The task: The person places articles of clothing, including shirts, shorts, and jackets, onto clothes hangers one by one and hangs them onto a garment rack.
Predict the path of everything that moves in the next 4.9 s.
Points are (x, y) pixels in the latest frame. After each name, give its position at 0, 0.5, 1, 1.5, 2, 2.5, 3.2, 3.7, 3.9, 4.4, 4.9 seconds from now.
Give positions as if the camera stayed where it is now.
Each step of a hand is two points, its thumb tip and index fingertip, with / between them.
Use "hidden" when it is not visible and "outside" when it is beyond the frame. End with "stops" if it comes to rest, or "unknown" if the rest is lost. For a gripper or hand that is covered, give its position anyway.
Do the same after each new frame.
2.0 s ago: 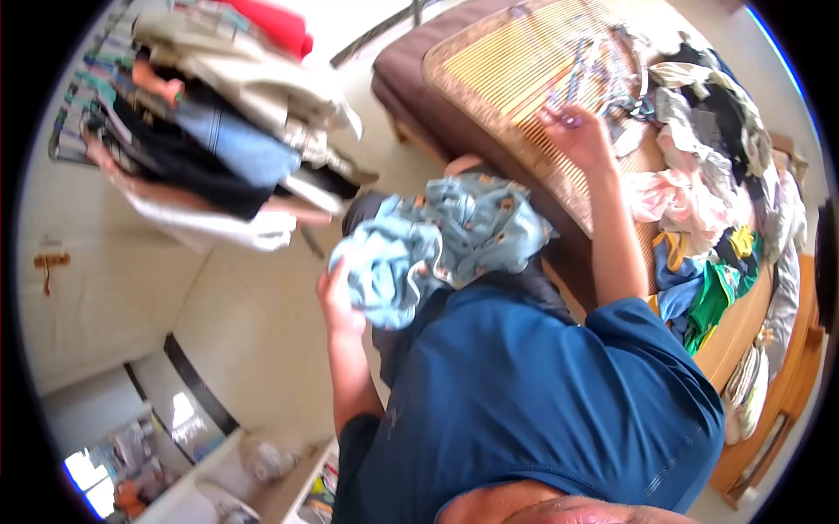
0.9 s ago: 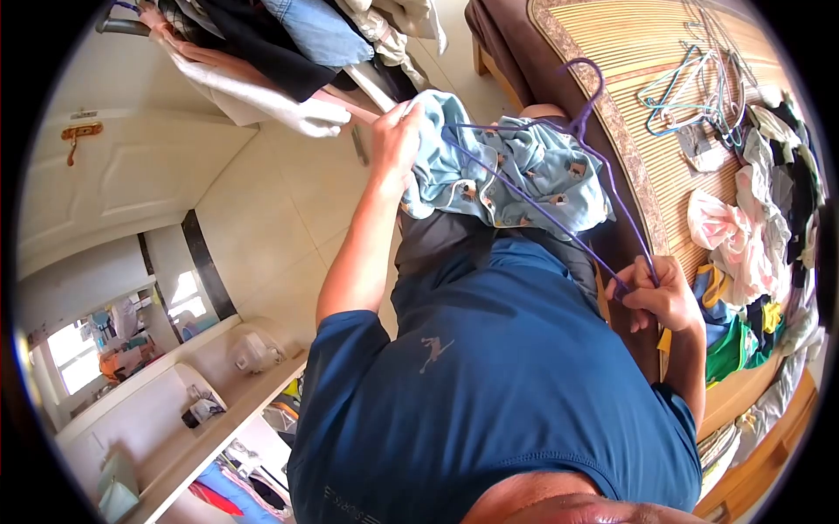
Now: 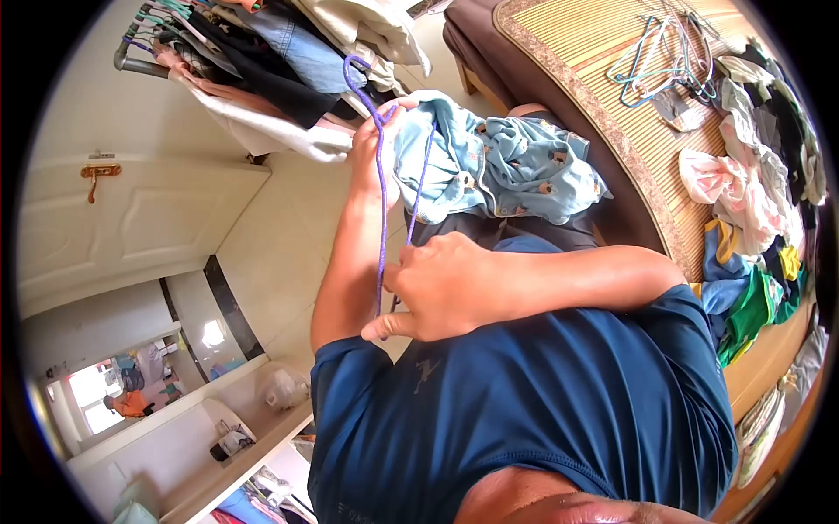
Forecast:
light blue patterned pajama shirt: (492, 164) (371, 102) (271, 94) (348, 81) (467, 103) (432, 97) (454, 120) (458, 135) (450, 135) (414, 131) (406, 145)
purple clothes hanger: (397, 177) (221, 201) (135, 242) (161, 157) (274, 94) (352, 92) (438, 91) (451, 79) (454, 84) (421, 101) (410, 109)
left hand: (401, 107)/(416, 104) (208, 102)/(244, 81) (99, 144)/(122, 114) (202, 15)/(250, 2) (458, 8)/(451, 29) (399, 25)/outside (373, 99)/(377, 59) (356, 119)/(371, 112) (344, 119)/(350, 104) (300, 117)/(292, 113) (302, 134)/(293, 136)
right hand: (381, 331)/(423, 286) (435, 124)/(454, 94) (362, 97)/(355, 74) unknown

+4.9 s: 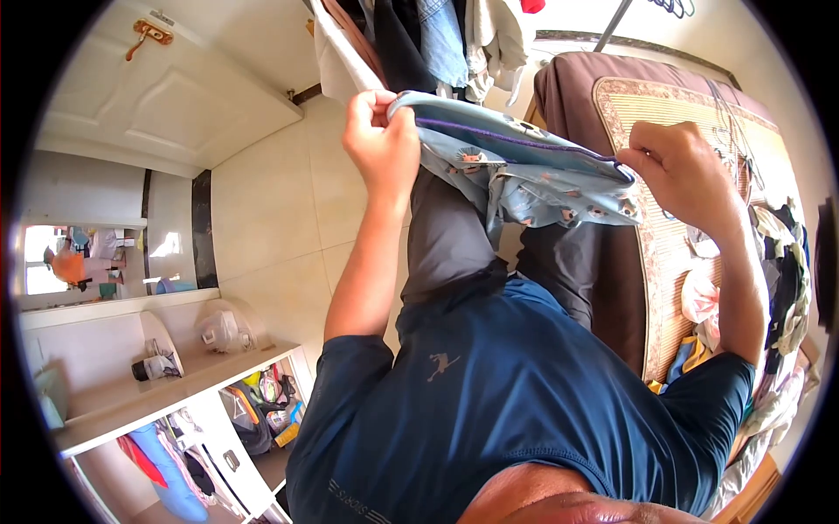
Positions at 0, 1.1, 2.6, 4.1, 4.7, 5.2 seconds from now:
light blue patterned pajama shirt: (511, 170) (532, 119) (547, 94) (504, 93) (519, 76) (494, 85)
purple clothes hanger: (531, 141) (525, 25) outside outside outside outside
left hand: (403, 101)/(394, 97) (434, 37)/(425, 22) (414, 11)/outside outside outside outside
right hand: (628, 153)/(648, 158) outside unknown

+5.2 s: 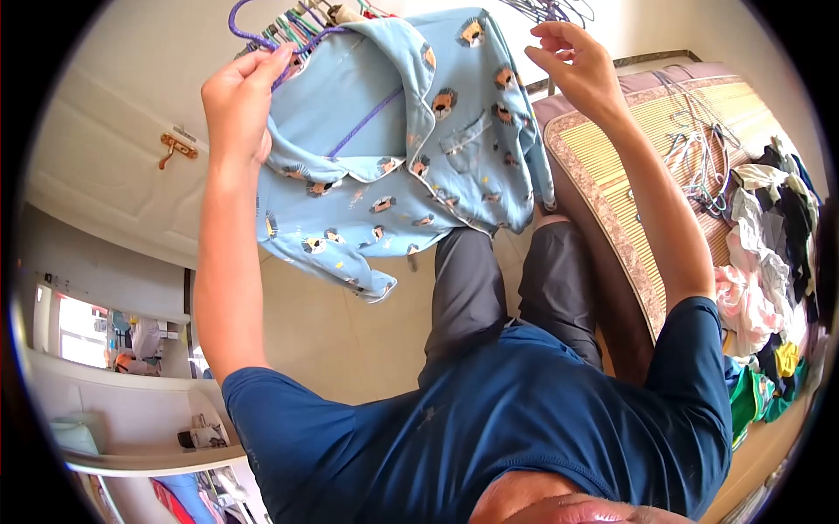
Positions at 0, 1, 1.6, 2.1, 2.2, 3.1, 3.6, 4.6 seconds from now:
light blue patterned pajama shirt: (400, 157) (482, 190) (532, 80) (489, 62) (477, 53) (456, 104) stops
purple clothes hanger: (304, 55) outside outside outside outside outside outside outside
gray pants: hidden hidden hidden hidden hidden (739, 185) (739, 185) (790, 220)
left hand: (285, 47)/(292, 52) outside outside (454, 117)/(456, 111) (457, 174)/(459, 173) (466, 260)/(465, 253) (474, 259)/(473, 250) (491, 258)/(490, 250)
right hand: (531, 52)/(532, 31) (459, 130)/(491, 81) (588, 15)/(596, 30) outside outside (486, 106)/(498, 83) (729, 214)/(735, 207) (784, 246)/(785, 235)

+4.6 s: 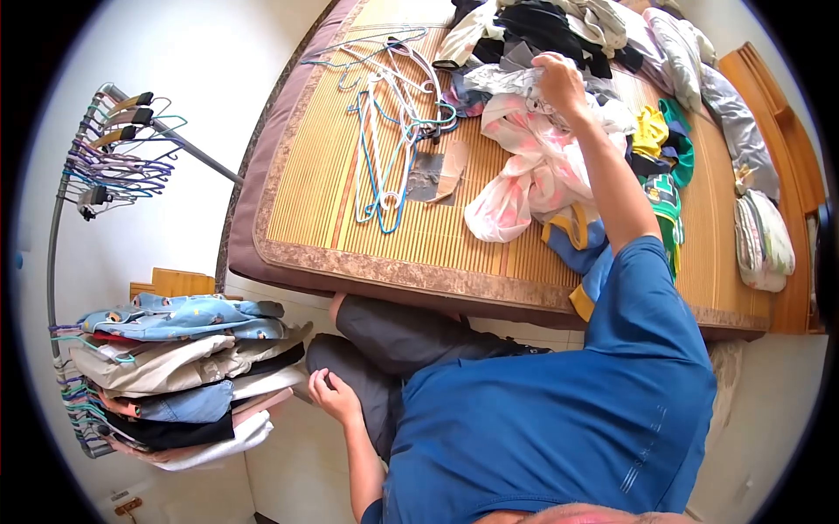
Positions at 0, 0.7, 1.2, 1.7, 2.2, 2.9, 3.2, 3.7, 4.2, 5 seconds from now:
gray pants: (527, 63) (548, 62) (386, 262) (362, 302) (347, 326) (306, 420) (319, 406) stops
left hand: (331, 375)/(324, 371) (331, 369)/(327, 367) (347, 347)/(350, 333) (313, 363)/(306, 346) (281, 392)/(284, 378) (274, 456)/(255, 442) (324, 394)/(328, 381) (337, 394)/(344, 383) (339, 387)/(346, 376) (347, 389)/(350, 378)
right hand: (544, 68)/(536, 56) (543, 85)/(556, 77) (399, 386)/(384, 367) (403, 416)/(368, 389) (379, 401)/(367, 391) (353, 333)/(339, 317) (349, 225)/(356, 211) (341, 159)/(338, 169) (373, 177)/(385, 175) (415, 189)/(425, 173)

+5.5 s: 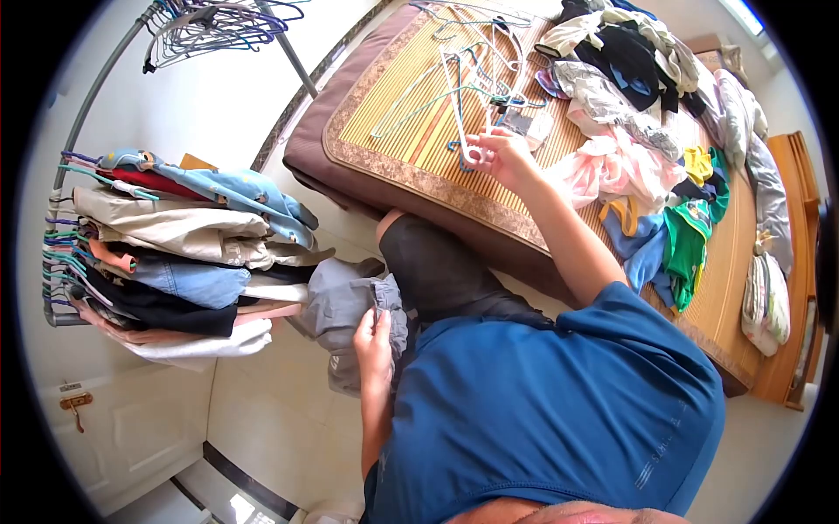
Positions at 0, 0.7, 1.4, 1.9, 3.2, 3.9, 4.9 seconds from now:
gray pants: (351, 312) (354, 315) (355, 316) (347, 318) (325, 324) (318, 308) (323, 313)
pale pink plastic hanger: (472, 105) (483, 101) (531, 70) (413, 161) (381, 267) (346, 284) (371, 330)
left hand: (385, 312)/(388, 303) (391, 316)/(390, 307) (395, 312)/(391, 302) (343, 311)/(348, 299) (338, 276)/(313, 263) (360, 304)/(349, 297) (370, 328)/(361, 322)
right hand: (478, 137)/(480, 133) (501, 142)/(493, 137) (570, 81)/(563, 73) (506, 162)/(491, 160) (465, 293)/(462, 282) (396, 321)/(399, 307) (385, 297)/(355, 258)

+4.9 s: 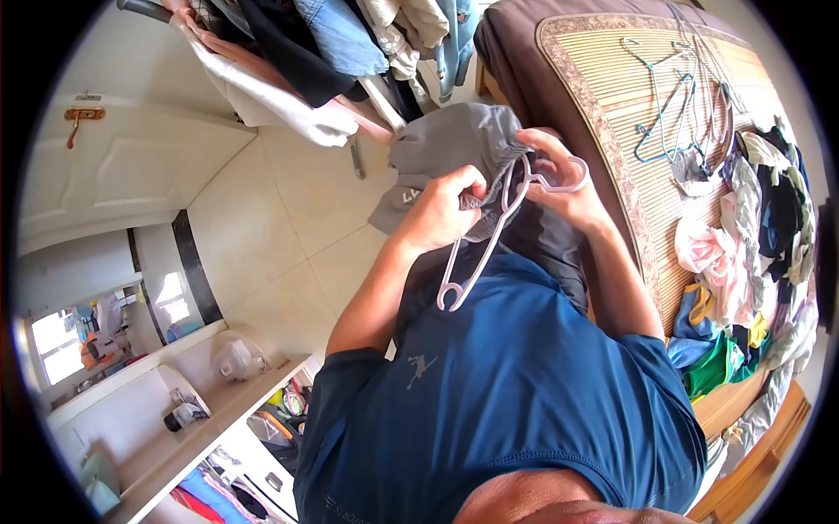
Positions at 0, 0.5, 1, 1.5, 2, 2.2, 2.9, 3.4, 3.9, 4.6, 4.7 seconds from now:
gray pants: (446, 157) (488, 186) (501, 166) (462, 156) (458, 153) (475, 156) (490, 143) (513, 113) (486, 68) (455, 24) (452, 21)
pale pink plastic hanger: (501, 210) (480, 149) (488, 96) (488, 136) (493, 149) (490, 138) (486, 73) (489, 8) outside outside outside
left hand: (477, 207)/(476, 194) (467, 135)/(473, 118) (427, 145)/(427, 136) (384, 112)/(372, 105) (389, 112)/(378, 105) (430, 123)/(427, 113) (430, 93)/(425, 62) (467, 25)/(468, 17) outside outside outside
right hand: (522, 192)/(522, 137) (539, 144)/(546, 136) (565, 112)/(560, 113) (539, 155)/(545, 157) (519, 158)/(530, 160) (503, 145)/(512, 133) (497, 73)/(525, 70) (502, 33)/(504, 13) (609, 32)/(601, 13) outside outside

